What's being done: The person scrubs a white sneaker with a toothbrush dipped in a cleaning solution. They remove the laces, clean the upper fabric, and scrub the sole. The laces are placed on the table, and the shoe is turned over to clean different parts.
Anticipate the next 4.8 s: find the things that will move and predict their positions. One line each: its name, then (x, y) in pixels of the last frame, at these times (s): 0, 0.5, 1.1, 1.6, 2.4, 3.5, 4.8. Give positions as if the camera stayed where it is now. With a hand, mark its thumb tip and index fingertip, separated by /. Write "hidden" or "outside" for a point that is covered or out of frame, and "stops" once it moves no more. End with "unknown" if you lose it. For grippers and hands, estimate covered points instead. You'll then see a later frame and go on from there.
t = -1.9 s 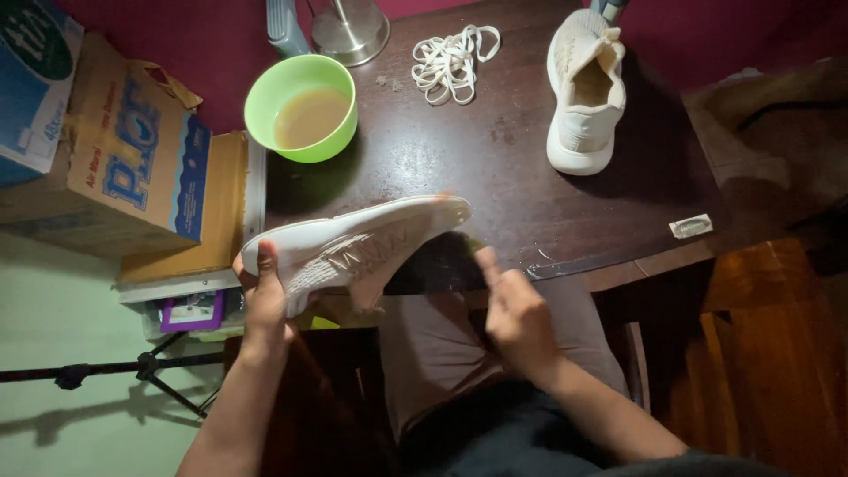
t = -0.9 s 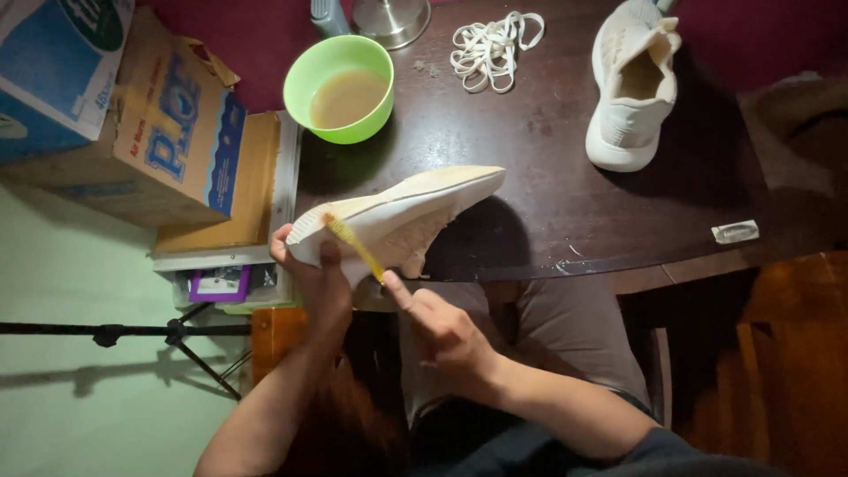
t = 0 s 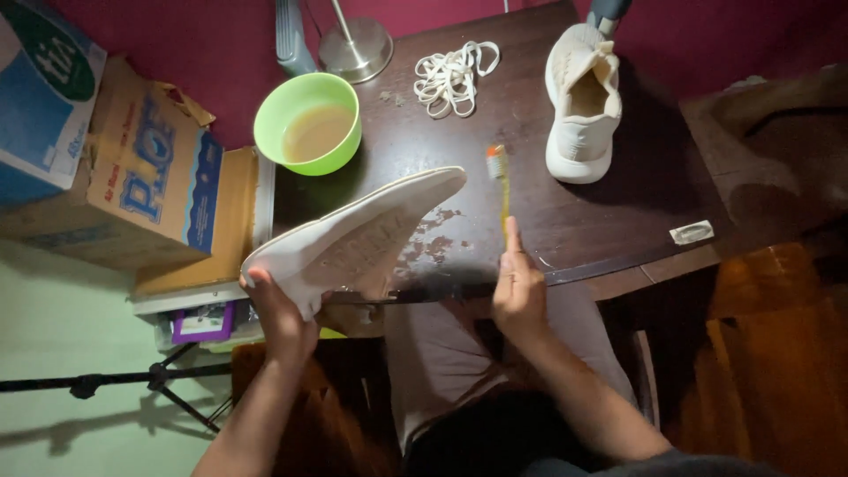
white knit sneaker: (351, 241) (348, 228) (345, 232) (335, 233) (330, 236) (355, 264) (354, 257)
yellow toothbrush: (505, 199) (468, 219) (428, 208) (411, 228) (449, 211) (459, 216) hidden
left hand: (251, 265)/(252, 254) (246, 247)/(278, 248) (244, 254)/(244, 246) (274, 291)/(219, 257) (344, 322)/(222, 285) (352, 341)/(286, 312) (347, 345)/(264, 287)
right hand: (511, 263)/(512, 226) (482, 267)/(478, 234) (462, 273)/(448, 238) (436, 290)/(428, 254) (481, 271)/(465, 239) (488, 267)/(469, 235) (420, 435)/(406, 357)

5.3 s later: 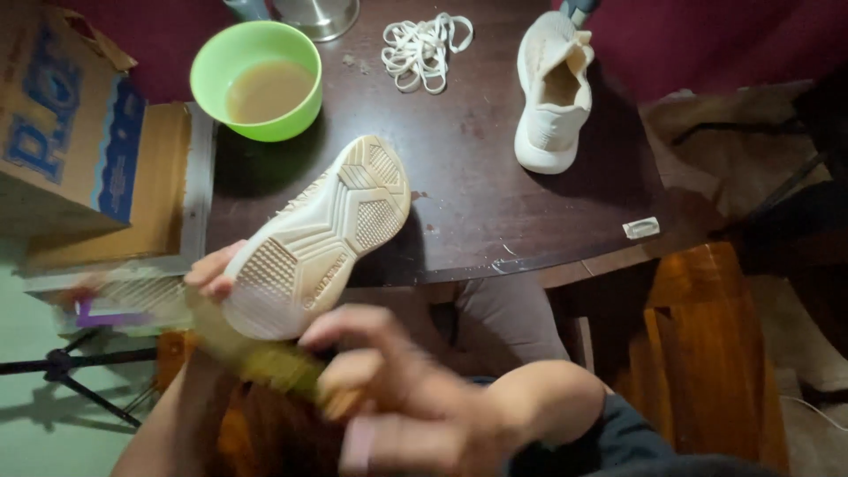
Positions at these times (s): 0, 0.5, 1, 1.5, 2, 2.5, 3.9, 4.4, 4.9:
white knit sneaker: (321, 238) (338, 251) (344, 255) (341, 241) (344, 246) (331, 230) (376, 292) (352, 349) (345, 355)
yellow toothbrush: (232, 342) (413, 226) (379, 280) (364, 283) (383, 280) (403, 243) (346, 210) (335, 235) (358, 245)
left hand: (301, 323)/(245, 270) (307, 332)/(252, 298) (292, 308)/(256, 307) (304, 324)/(281, 285) (300, 307)/(264, 296) (305, 328)/(201, 262) (293, 310)/(286, 236) (276, 320)/(309, 251) (258, 316)/(308, 247)
right hand: (405, 361)/(365, 292) (455, 270)/(436, 241) (431, 309)/(407, 281) (442, 322)/(410, 289) (433, 325)/(413, 296) (431, 308)/(420, 277) (416, 262)/(368, 239) (407, 279)/(377, 275) (417, 288)/(391, 267)

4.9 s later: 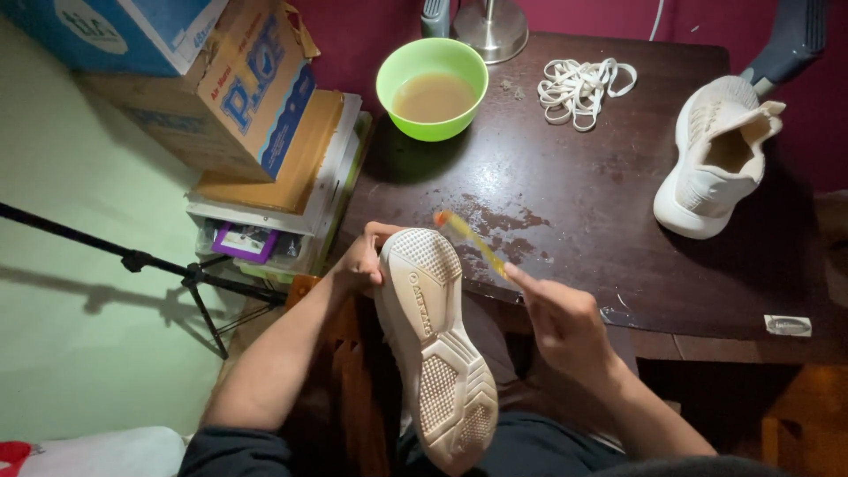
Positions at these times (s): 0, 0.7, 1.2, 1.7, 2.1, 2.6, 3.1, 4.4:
white knit sneaker: (435, 344) (436, 330) (433, 271) (429, 251) (420, 230) (378, 257) (382, 258) (452, 264)
yellow toothbrush: (480, 246) (501, 267) (592, 252) (505, 326) (535, 270) (551, 297) (473, 322) (521, 285)
left hand: (376, 283)/(426, 236) (355, 268)/(405, 222) (390, 312)/(386, 283) (411, 319)/(428, 283) (395, 298)/(395, 235) (386, 272)/(379, 247) (402, 262)/(398, 235) (453, 221)/(437, 169)
right hand: (523, 304)/(506, 276) (544, 332)/(523, 303) (626, 315)/(617, 281) (580, 356)/(543, 338) (577, 318)/(560, 294) (593, 345)/(580, 319) (532, 335)/(511, 323) (592, 291)/(554, 281)

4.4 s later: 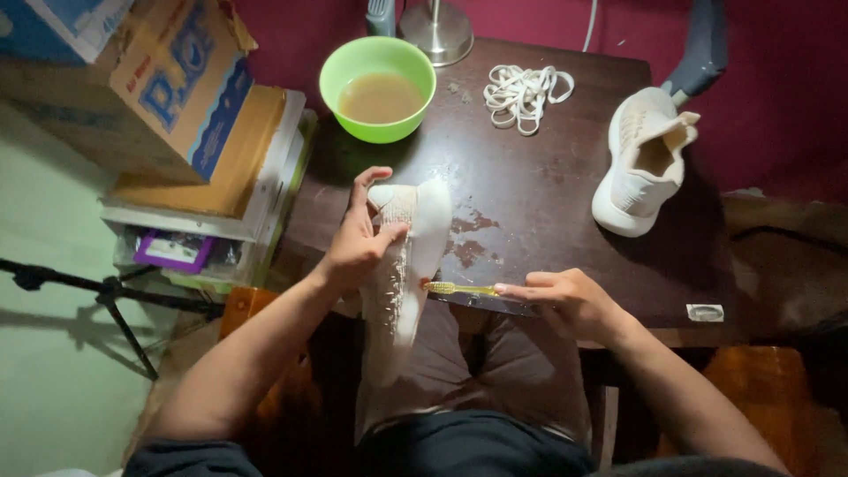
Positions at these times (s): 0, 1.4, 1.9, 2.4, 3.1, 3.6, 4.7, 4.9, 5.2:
white knit sneaker: (403, 272) (400, 276) (400, 275) (400, 278) (406, 289) (397, 267) (427, 252) (437, 254) (435, 258)
yellow toothbrush: (472, 290) (479, 243) (434, 381) (428, 431) (454, 303) (533, 222) (515, 328) (548, 325) (535, 319)
left hand: (402, 227)/(384, 174) (399, 221)/(383, 190) (399, 218)/(381, 197) (400, 220)/(380, 199) (417, 245)/(397, 187) (377, 290)/(326, 166) (411, 315)/(394, 298) (410, 317)/(391, 304) (399, 301)/(355, 287)
right hand: (538, 293)/(502, 284) (532, 275)/(508, 250) (515, 371)/(470, 363) (505, 414)/(463, 405) (535, 303)/(499, 283) (575, 288)/(555, 254) (584, 376)/(562, 331) (599, 366)/(581, 334) (572, 356)/(561, 329)

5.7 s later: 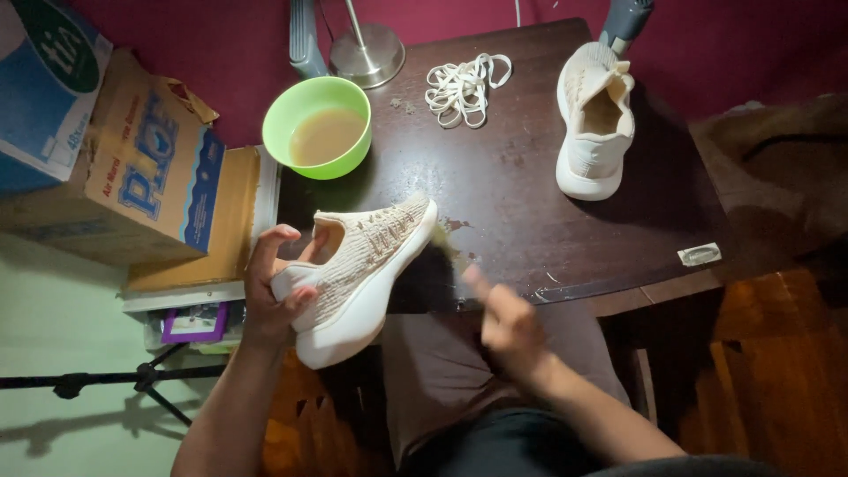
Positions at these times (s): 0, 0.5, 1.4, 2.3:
white knit sneaker: (355, 272) (335, 267) (312, 255) (319, 264)
yellow toothbrush: (453, 252) (456, 238) (436, 228) (422, 237)
left hand: (311, 289)/(290, 237) (270, 289)/(275, 240) (234, 282)/(247, 255) (304, 254)/(278, 266)
right hand: (483, 308)/(466, 280) (484, 290)/(466, 261) (481, 282)/(465, 250) (474, 282)/(450, 250)

